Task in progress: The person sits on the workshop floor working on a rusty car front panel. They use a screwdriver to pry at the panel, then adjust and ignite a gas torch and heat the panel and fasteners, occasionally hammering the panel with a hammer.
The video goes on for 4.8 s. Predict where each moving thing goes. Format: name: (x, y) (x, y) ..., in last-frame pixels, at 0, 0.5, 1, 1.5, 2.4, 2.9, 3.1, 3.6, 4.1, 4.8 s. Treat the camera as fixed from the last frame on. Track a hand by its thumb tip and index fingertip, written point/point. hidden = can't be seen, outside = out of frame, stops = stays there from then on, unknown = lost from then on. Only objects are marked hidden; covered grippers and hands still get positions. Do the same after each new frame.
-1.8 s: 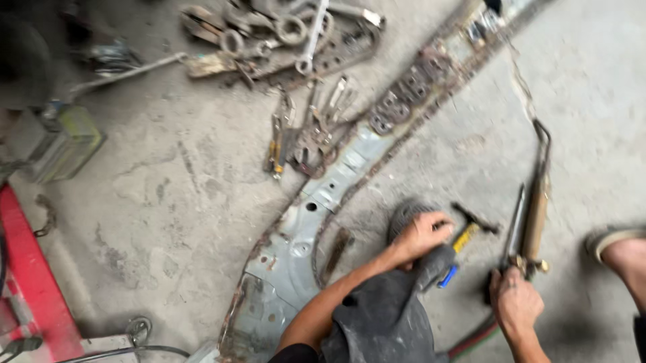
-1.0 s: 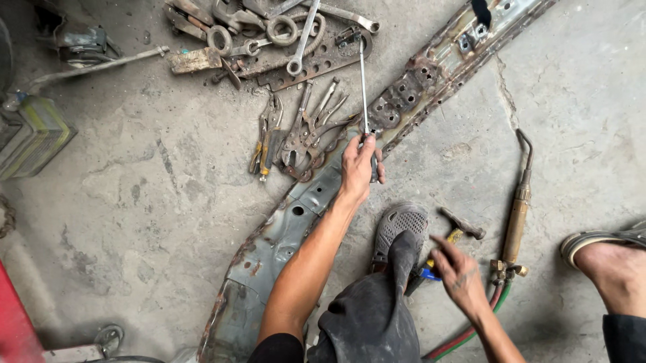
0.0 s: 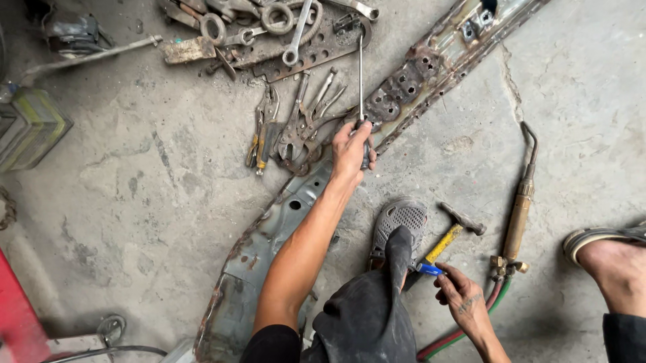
long screwdriver with dark handle: (361, 109) (335, 108) (309, 47) (322, 18) (460, 196) (459, 203) stops
brass gas torch: (520, 212) (520, 212) (520, 212) (520, 212) (520, 212) (529, 217) (542, 211) (588, 227) outside outside
left hand: (365, 122)/(367, 126) (338, 119)/(341, 125) (312, 57)/(316, 67) (326, 26)/(327, 41) (459, 223)/(459, 200) (337, 245)/(338, 236) (349, 290)/(348, 280) (342, 259)/(340, 248) (355, 219)/(355, 211) (381, 226)/(382, 221)
right hand: (440, 277)/(437, 266) (439, 278)/(435, 267) (443, 279)/(438, 268) (446, 282)/(442, 271) (493, 290)/(500, 275) (505, 280)/(533, 269) (508, 271)/(543, 260) (599, 345)/(614, 332) outside outside

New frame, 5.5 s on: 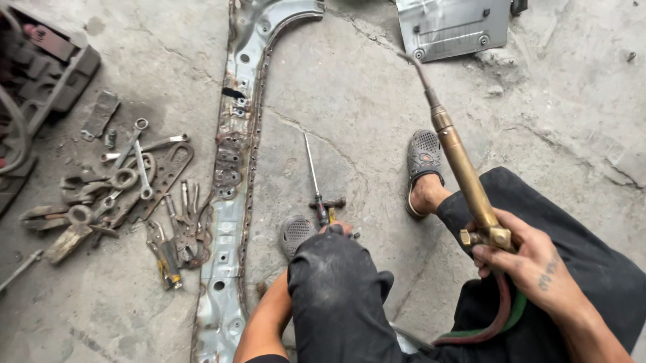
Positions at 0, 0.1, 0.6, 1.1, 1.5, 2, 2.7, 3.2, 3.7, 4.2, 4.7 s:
brass gas torch: (456, 156) (447, 158) (425, 176) (382, 206) (393, 218) (394, 243) (369, 262) (366, 269) (378, 225) (418, 203) (462, 184)
blue lighter: (308, 284) (299, 294) outside outside (331, 347) (229, 289) (222, 290) (224, 288) (280, 286) outside (273, 362)
left hand: (352, 247)/(354, 234) (341, 230)/(339, 218) (250, 281)/(242, 280) (422, 310)/(419, 302) (386, 288)/(385, 265) (208, 224)/(222, 195) (198, 229)/(224, 227) (201, 232)/(230, 234) (281, 240)/(281, 233) (243, 329)/(242, 333) (295, 313)/(298, 308)
right hand: (480, 251)/(473, 219) (476, 244)/(470, 206) (452, 279)/(461, 209) (438, 312)/(432, 246) (453, 315)/(442, 254) (472, 316)/(446, 263) (444, 322)/(416, 270) (438, 327)/(413, 279) (431, 308)/(418, 255) (455, 281)/(445, 257) (530, 244)/(522, 238)

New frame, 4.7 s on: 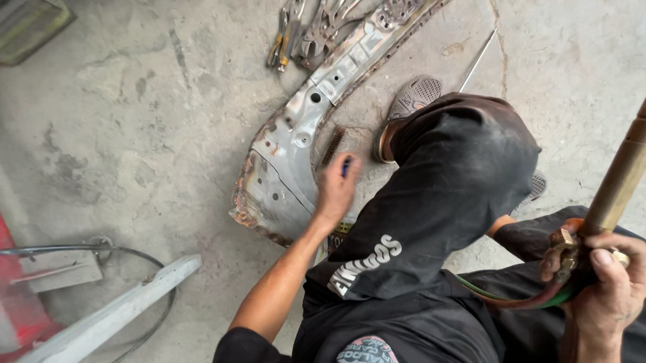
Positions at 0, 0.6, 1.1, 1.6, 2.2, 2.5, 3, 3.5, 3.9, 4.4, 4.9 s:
brass gas torch: (624, 171) (608, 171) (559, 153) (529, 143) (501, 144) (467, 148) (429, 130) (411, 118) stops
blue lighter: (345, 167) (234, 174) (226, 150) (216, 161) (442, 103) (428, 111) (402, 114) (389, 114) (388, 110) stops
long rusty grey car panel: (338, 73) (338, 73) (340, 57) (338, 60) (349, 28) stops
left hand: (353, 160)/(353, 160) (243, 172)/(242, 163) (234, 152)/(233, 144) (227, 160)/(224, 148) (461, 100)/(474, 106) (445, 108)/(457, 122) (415, 101)/(430, 114) (394, 99)/(411, 104) stops
right hand: (597, 259)/(593, 251) (602, 260)/(616, 224) (554, 234)/(565, 201) (532, 224)/(540, 186) (522, 217)/(521, 184) (488, 211)/(487, 180) (451, 191)/(452, 162) (438, 171)/(434, 145) stops

